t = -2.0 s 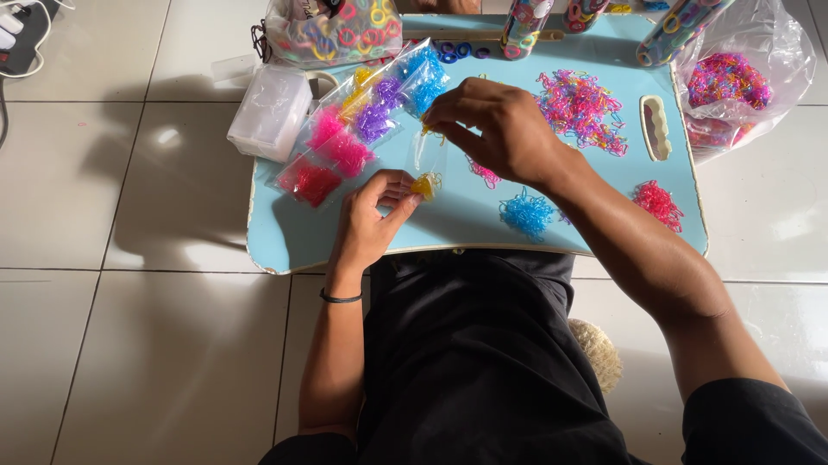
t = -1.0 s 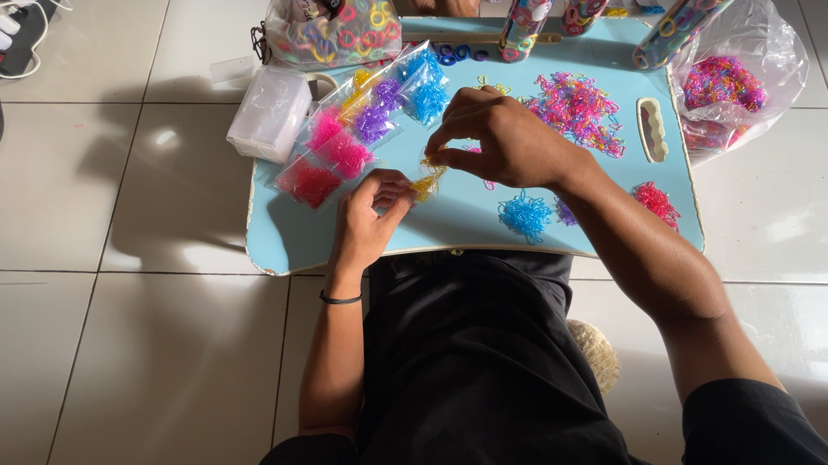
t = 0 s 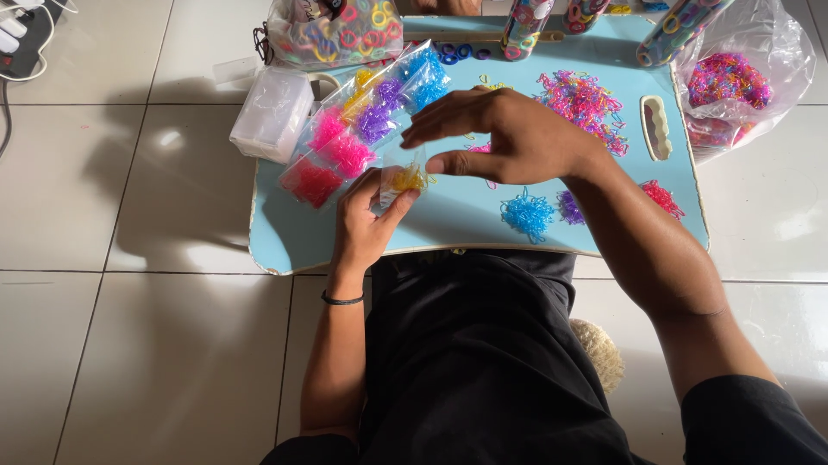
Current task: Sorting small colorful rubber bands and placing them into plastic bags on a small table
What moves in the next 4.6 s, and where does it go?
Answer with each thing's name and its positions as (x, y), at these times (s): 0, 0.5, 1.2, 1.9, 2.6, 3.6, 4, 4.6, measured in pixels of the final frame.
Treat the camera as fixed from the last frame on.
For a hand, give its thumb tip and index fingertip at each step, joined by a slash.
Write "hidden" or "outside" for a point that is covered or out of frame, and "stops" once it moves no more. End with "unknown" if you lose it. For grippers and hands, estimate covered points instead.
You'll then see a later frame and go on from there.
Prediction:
small clear bag of yellow rubber bands: (405, 178) (369, 168) (370, 164) (418, 187) (404, 173) (408, 179) (396, 171) (398, 170)
left hand: (416, 195)/(407, 181) (379, 175)/(373, 168) (379, 177)/(371, 164) (432, 202)/(418, 194) (415, 188)/(401, 174) (422, 193)/(407, 183) (409, 180)/(394, 169) (410, 182)/(395, 168)
right hand: (436, 175)/(414, 152) (430, 187)/(430, 176) (413, 173)/(408, 173) (428, 154)/(423, 148) (466, 188)/(451, 172) (453, 162)/(441, 150) (469, 283)/(464, 276) (440, 293)/(446, 285)

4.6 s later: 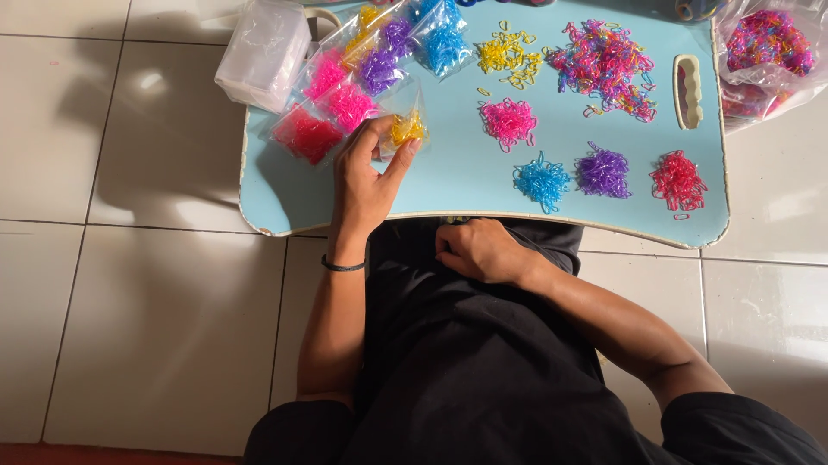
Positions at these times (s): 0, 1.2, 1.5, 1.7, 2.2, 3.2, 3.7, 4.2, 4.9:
small clear bag of yellow rubber bands: (406, 128) (434, 152) (431, 138) stops
bunch of loose yellow rubber bands: (507, 54) (507, 54) (507, 54) (507, 54) (499, 59) (532, 28) (463, 99) (454, 123) hidden
left hand: (420, 142)/(403, 125) (443, 168)/(438, 151) (436, 161)/(422, 139) (435, 162)/(423, 140) (436, 161)/(425, 141) stops
right hand: (444, 262)/(450, 254) (487, 125)/(462, 123) (558, 46)/(541, 23) (549, 55)/(527, 28) (486, 84)/(483, 57) (533, 20)/(530, 9) (455, 111)/(437, 89) (453, 105)/(442, 111) (458, 107)/(441, 104)

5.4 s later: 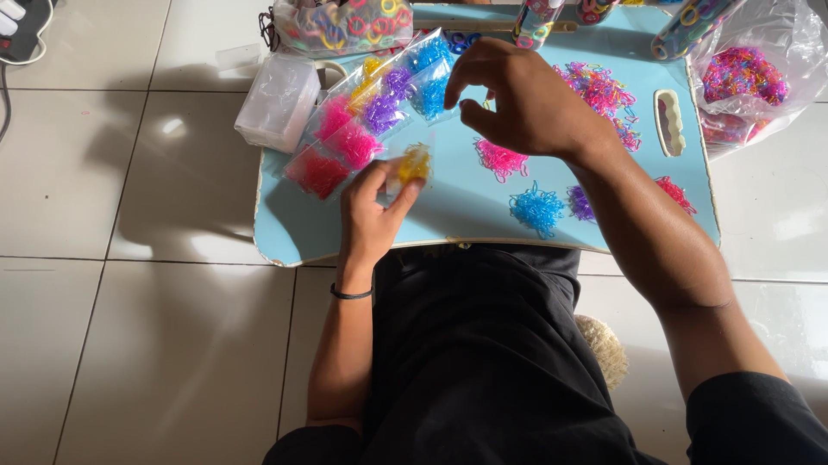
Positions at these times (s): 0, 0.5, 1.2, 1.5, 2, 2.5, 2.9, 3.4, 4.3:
small clear bag of yellow rubber bands: (413, 165) (355, 150) (355, 150) (357, 153) (391, 164) (420, 176) (419, 176) (418, 172) (411, 168)
bunch of loose yellow rubber bands: hidden (500, 105) (500, 105) (500, 105) (500, 105) (500, 105) (500, 105) (500, 105) (486, 122)
left hand: (422, 186)/(409, 167) (365, 168)/(352, 157) (372, 164)/(357, 152) (372, 165)/(359, 153) (410, 178)/(390, 179) (429, 197)/(414, 180) (427, 196)/(413, 181) (426, 192)/(405, 175) (418, 188)/(409, 177)
right hand: (468, 112)/(455, 107) (432, 187)/(420, 186) (448, 252)/(440, 240) (457, 260)/(446, 251) (478, 156)/(475, 152) (437, 157)/(427, 154) (430, 159)/(425, 151) (515, 77)/(508, 66) (489, 112)/(475, 111)

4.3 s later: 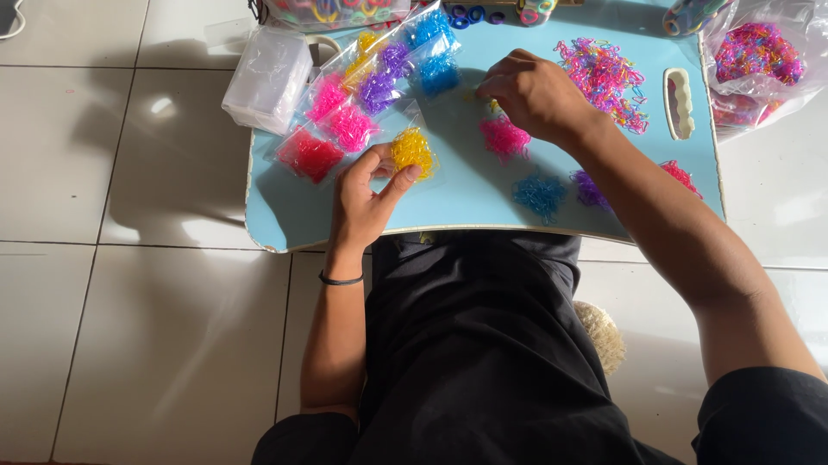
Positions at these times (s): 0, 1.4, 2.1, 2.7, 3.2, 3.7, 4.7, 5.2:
small clear bag of yellow rubber bands: (411, 151) (414, 152) (425, 163) (423, 162) stops
bunch of loose yellow rubber bands: (492, 103) (500, 77) (532, 99) (532, 99) (532, 99) (520, 94) (504, 88) (511, 95)
left hand: (419, 173)/(410, 161) (420, 173)/(409, 160) (434, 180)/(419, 160) (429, 181)/(418, 163) (426, 180)/(418, 162) (428, 183)/(420, 158) (422, 177)/(412, 158) (423, 179)/(414, 159)
right hand: (494, 93)/(479, 91) (501, 72)/(496, 58) (439, 158)/(430, 152) (461, 145)/(422, 124) (452, 154)/(393, 97) (465, 136)/(399, 97) (510, 108)/(485, 106) (504, 97)/(471, 94)

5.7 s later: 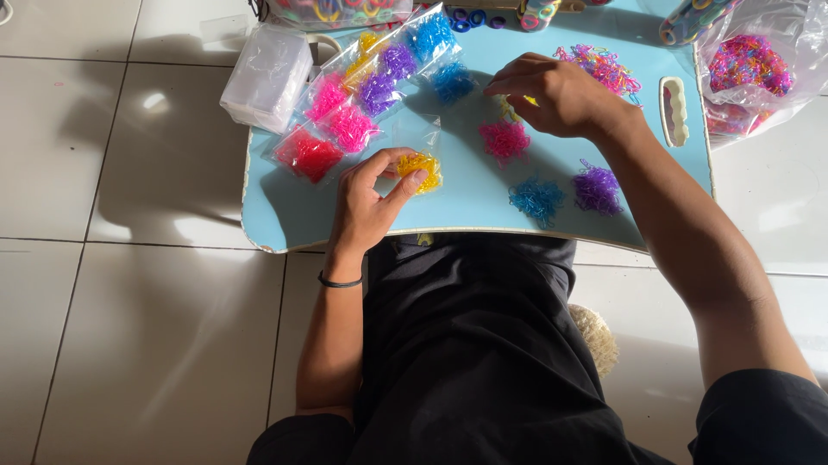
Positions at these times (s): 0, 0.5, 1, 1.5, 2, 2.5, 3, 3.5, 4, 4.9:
bunch of loose yellow rubber bands: (516, 105) (525, 111) (534, 116) (534, 114) (534, 117) (545, 128) (475, 106) (435, 160) hidden hidden
left hand: (423, 178)/(413, 158) (422, 181)/(414, 159) (421, 179)/(413, 160) (423, 179)/(414, 160) (421, 181)/(413, 160) (423, 183)/(413, 162) (430, 192)/(419, 170) stops
right hand: (516, 99)/(493, 93) (525, 119)/(501, 114) (537, 110)/(526, 107) (530, 89)/(507, 93) (545, 130)/(522, 125) (546, 114)/(538, 108) (483, 95)/(478, 85) (439, 153)/(438, 149) (548, 106)/(537, 88) (553, 140)/(545, 135)

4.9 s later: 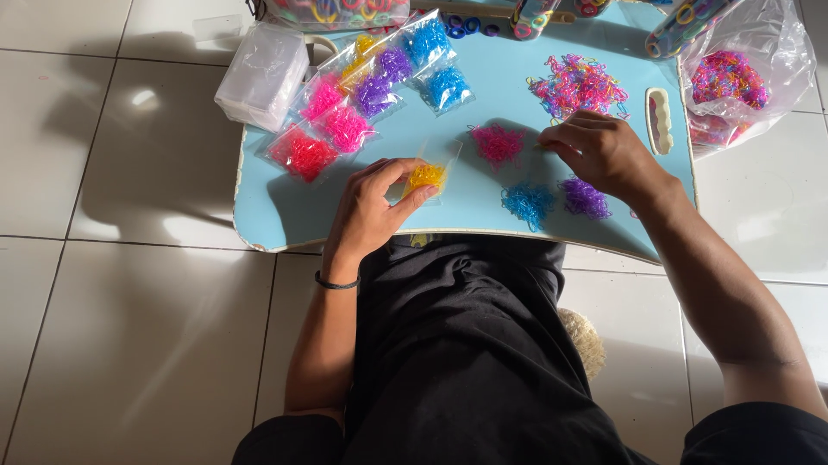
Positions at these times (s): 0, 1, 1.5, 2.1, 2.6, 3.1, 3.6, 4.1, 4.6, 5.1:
small clear bag of yellow rubber bands: (428, 174) (430, 176) (427, 178) (429, 176) (430, 186) (446, 197) (452, 198) (461, 201) (471, 235) (473, 233)
left hand: (429, 189)/(425, 170) (433, 195)/(422, 170) (431, 199)/(422, 171) (432, 194)/(423, 179) (425, 184)/(421, 176) (422, 184)/(402, 180) (434, 201)/(445, 196) (455, 197)/(451, 195) (468, 206)/(461, 209) (466, 209)/(465, 208)
right hand: (549, 144)/(541, 139) (544, 135)/(549, 116) (453, 151)/(446, 132) (464, 175)/(450, 140) (441, 189)/(442, 177) (455, 182)/(466, 189) (469, 209)/(466, 204) (473, 196)/(478, 194) (492, 208)/(498, 207) (493, 217)/(497, 208)

